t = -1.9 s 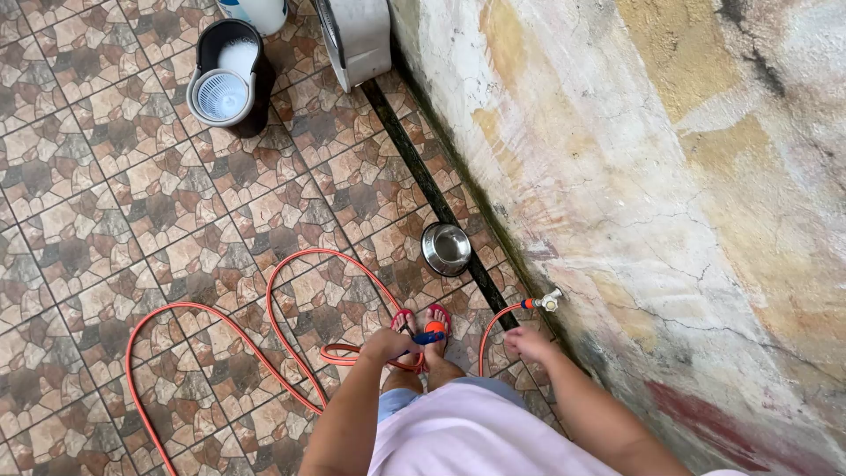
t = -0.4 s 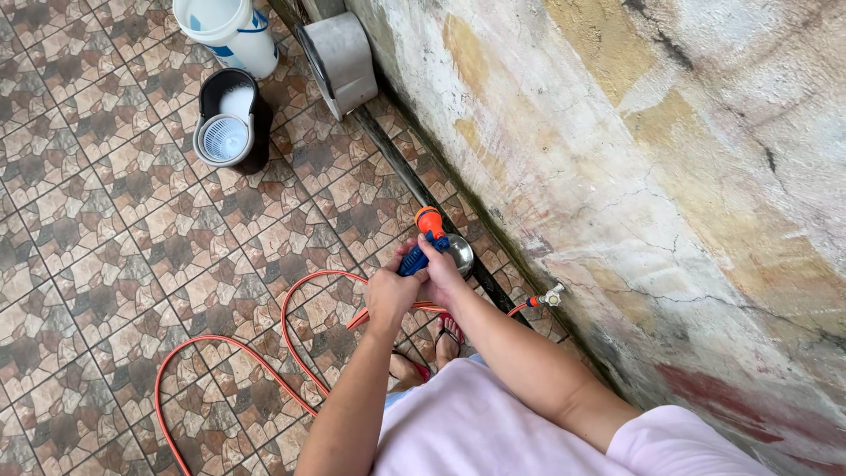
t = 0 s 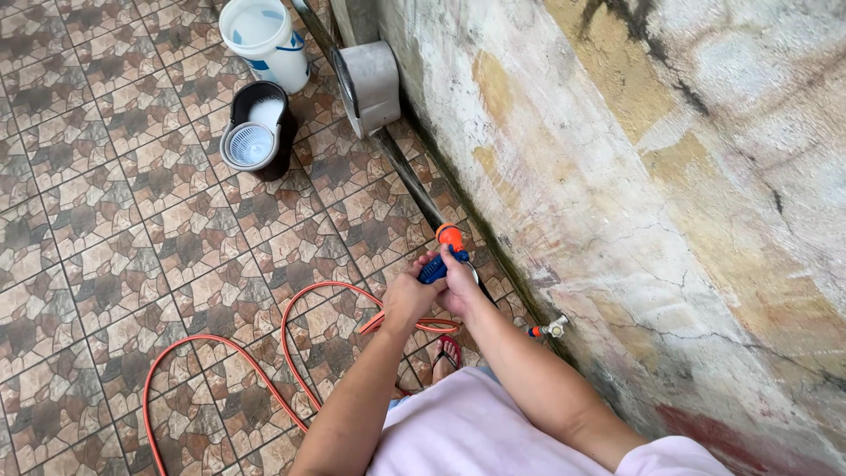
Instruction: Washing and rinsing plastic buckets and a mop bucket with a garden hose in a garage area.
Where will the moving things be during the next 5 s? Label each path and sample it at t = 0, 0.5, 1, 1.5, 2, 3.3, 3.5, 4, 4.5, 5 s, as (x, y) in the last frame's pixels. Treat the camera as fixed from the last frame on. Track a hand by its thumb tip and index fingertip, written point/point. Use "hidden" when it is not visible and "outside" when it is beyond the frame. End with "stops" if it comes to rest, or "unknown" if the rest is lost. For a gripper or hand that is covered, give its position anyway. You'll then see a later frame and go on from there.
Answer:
orange and blue spray nozzle: (446, 255) (383, 251) (325, 276) (334, 248) (317, 159) outside outside outside outside outside
orange garden hose: (287, 311) (225, 324) (185, 325) (207, 321) (216, 268) (159, 67) (155, 47) (148, 15) outside outside
left hand: (448, 282)/(425, 270) (344, 231)/(347, 228) (309, 246)/(311, 238) (214, 281)/(217, 282) (221, 209)/(226, 210) (96, 73)/(101, 79) (78, 44)/(83, 52) outside outside (235, 43)/(233, 54)
right hand: (446, 244)/(431, 255) (372, 258)/(386, 273) (312, 285)/(328, 291) (318, 258)/(328, 261) (305, 168)/(323, 173) outside/(162, 4) outside outside outside outside

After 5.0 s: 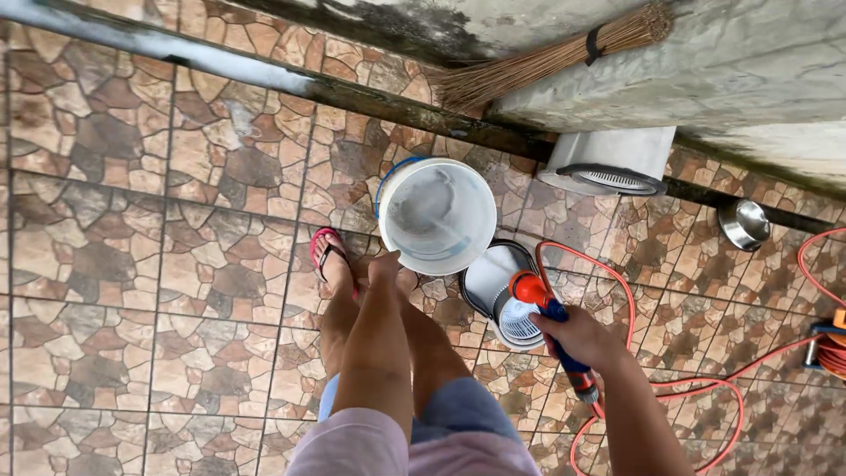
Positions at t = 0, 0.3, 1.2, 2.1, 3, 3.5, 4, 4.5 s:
orange and blue spray nozzle: (551, 315) (559, 323) (613, 289) (610, 284) (611, 331) (620, 303) (611, 323) (614, 302)
orange garden hose: (628, 291) (618, 263) (725, 349) (748, 347) (840, 431) outside (834, 453) (752, 426)
white plastic detergent bucket with blue handle: (436, 216) (441, 218) (276, 189) (160, 126) (330, 114) (335, 133) (307, 159) (167, 271)
left hand: (402, 248)/(399, 257) (409, 251)/(398, 253) (352, 162)/(294, 157) (314, 106)/(253, 100) (278, 176)/(246, 163) (297, 190)/(259, 167) (313, 194)/(261, 178) (280, 219)/(203, 221)
right hand: (534, 318)/(555, 345) (542, 327)/(559, 354) (588, 286)/(589, 304) (587, 284)/(588, 299) (584, 352)/(589, 360) (599, 312)/(610, 333) (583, 345)/(596, 363) (593, 312)/(595, 324)

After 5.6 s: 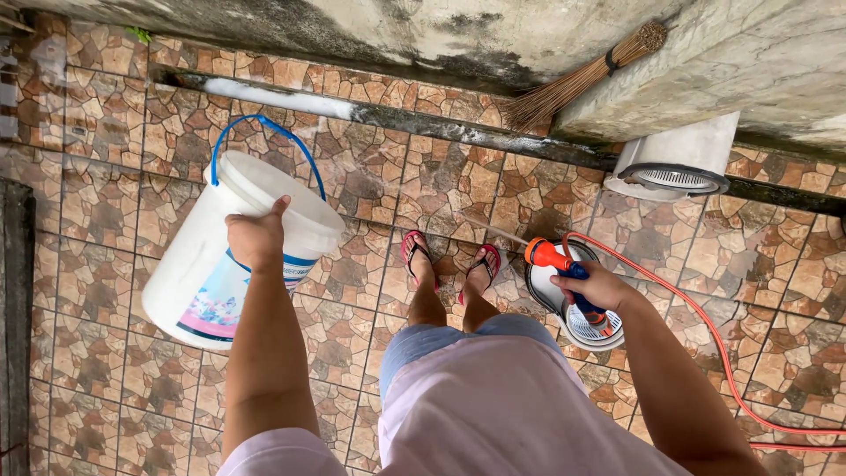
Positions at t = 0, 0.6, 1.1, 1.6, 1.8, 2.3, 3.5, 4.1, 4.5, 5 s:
orange and blue spray nozzle: (568, 270) (602, 219) (589, 214) (582, 212) (578, 210) (638, 236) (641, 225) (611, 314) (580, 350) (573, 364)
orange garden hose: (714, 337) (635, 278) (625, 277) (618, 276) (614, 274) (618, 279) (620, 284) (716, 338) (704, 300) (700, 298)
white plastic detergent bucket with blue handle: (241, 251) (313, 285) (323, 266) (334, 254) (338, 253) (343, 251) (375, 251) (409, 215) (447, 177) (454, 166)
left hand: (289, 202)/(246, 222) (302, 267)/(289, 288) (311, 270)/(300, 285) (313, 284)/(304, 290) (315, 282)/(305, 287) (321, 284)/(314, 288) (345, 279)/(333, 281) (375, 260)/(365, 258) (413, 220)/(404, 220) (428, 219)/(428, 217)
right hand: (552, 281)/(569, 293) (585, 229)/(593, 240) (572, 227)/(575, 230) (564, 223)/(564, 224) (557, 223)/(560, 224) (618, 250)/(629, 260) (620, 239)/(627, 248) (592, 321)/(617, 334) (563, 354)/(580, 371) (557, 363)/(568, 382)

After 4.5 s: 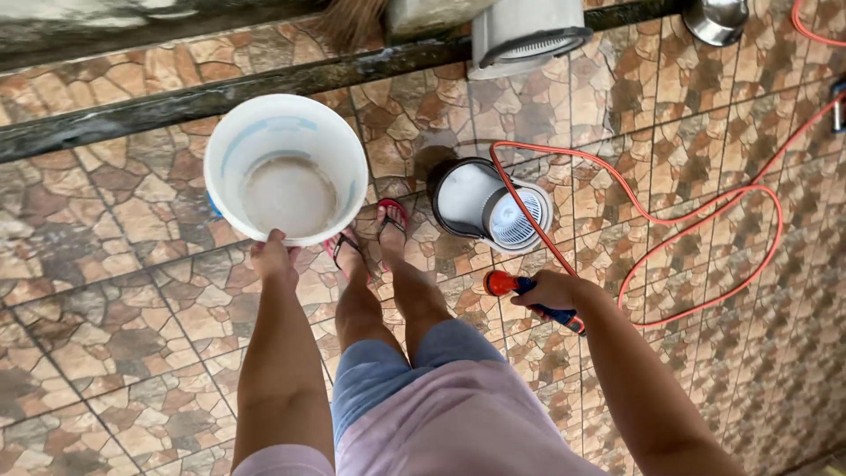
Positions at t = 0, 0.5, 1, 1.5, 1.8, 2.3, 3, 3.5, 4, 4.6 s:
orange and blue spray nozzle: (526, 288) (524, 300) (508, 307) (504, 336) (588, 298) (646, 323) (729, 361) (691, 325) (683, 331) (642, 328)
orange garden hose: (621, 182) (612, 175) (661, 204) (734, 277) (748, 293) (767, 295) (840, 293) (793, 278) (789, 328) (771, 356)
white plastic detergent bucket with blue handle: (287, 171) (290, 139) stops
left hand: (281, 232)/(271, 235) (301, 209)/(301, 205) (294, 293)/(297, 292) (268, 393)/(270, 384) (323, 367)/(322, 359) (419, 271)/(415, 271) (554, 210)/(558, 211) (528, 280)/(524, 272) (507, 336)/(506, 324) (650, 356)/(641, 334)
right hand: (513, 301)/(535, 309) (510, 308)/(527, 319) (499, 320)/(512, 320) (505, 362)/(513, 355) (575, 311)/(580, 317) (627, 329)/(631, 342) (719, 377)/(710, 374) (679, 335)/(687, 347) (666, 340)/(681, 350) (625, 335)/(631, 337)

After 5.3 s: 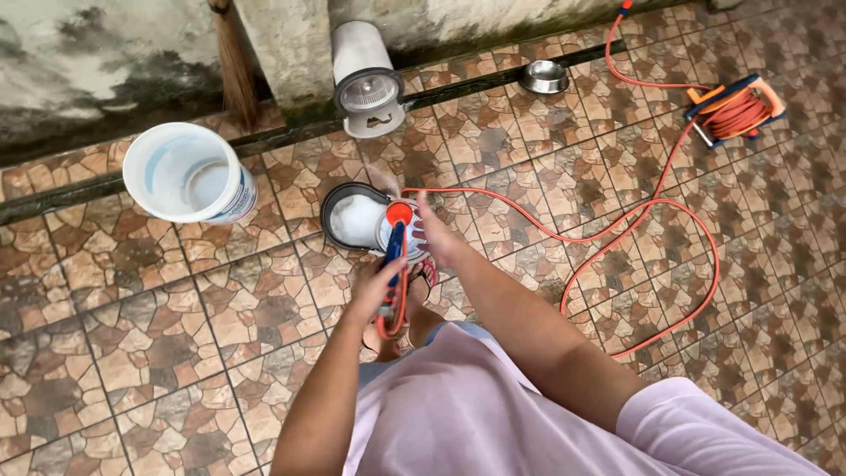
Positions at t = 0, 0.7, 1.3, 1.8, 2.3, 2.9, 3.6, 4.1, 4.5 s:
orange and blue spray nozzle: (395, 246) (398, 287) (409, 302) (406, 296) (409, 317) (479, 322) (637, 377) (694, 400) (698, 328)
orange garden hose: (555, 235) (548, 215) (535, 199) (488, 184) (520, 218) (617, 329) (790, 441) (818, 431) (827, 398)
left hand: (401, 259)/(402, 269) (395, 290)/(392, 317) (418, 300)/(406, 322) (402, 304)/(397, 321) (411, 326)/(390, 342) (486, 335)/(470, 347) (647, 405)/(612, 390) (699, 419)/(676, 415) (709, 351)/(676, 346)
right hand: (424, 194)/(414, 210) (480, 261)/(473, 267) (431, 255)/(433, 253) (427, 308)/(414, 302) (476, 293)/(506, 277) (538, 356)/(559, 368) (735, 468)/outside outside (789, 433)/(798, 447)

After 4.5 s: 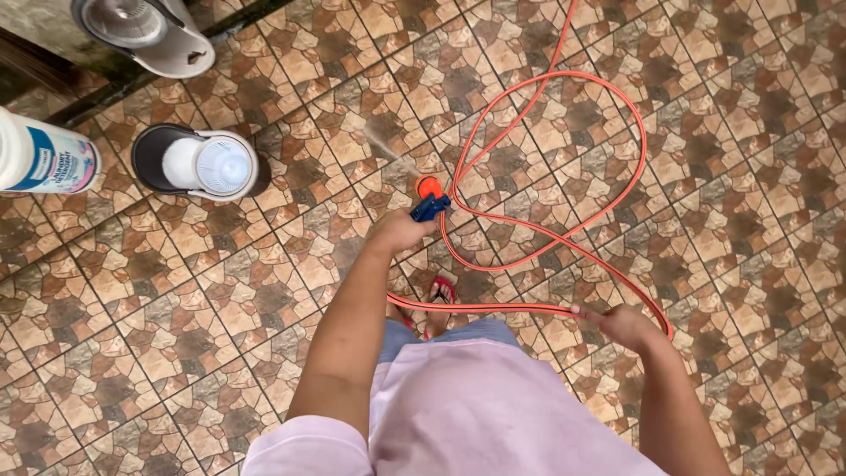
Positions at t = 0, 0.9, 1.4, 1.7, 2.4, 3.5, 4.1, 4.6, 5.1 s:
orange and blue spray nozzle: (428, 204) (345, 112) (288, 14) outside outside outside (129, 26) (51, 76) outside
orange garden hose: (601, 264) (483, 97) outside outside outside outside (294, 8) (231, 71) (139, 90)
left hand: (433, 228)/(414, 230) (353, 107)/(350, 130) (296, 17)/(295, 43) outside outside outside/(209, 3) (148, 36)/(154, 60) (65, 91)/(85, 117) outside
right hand: (576, 313)/(607, 329) (530, 60)/(572, 85) outside outside outside outside outside (285, 44)/(291, 38) (215, 79)/(244, 55)

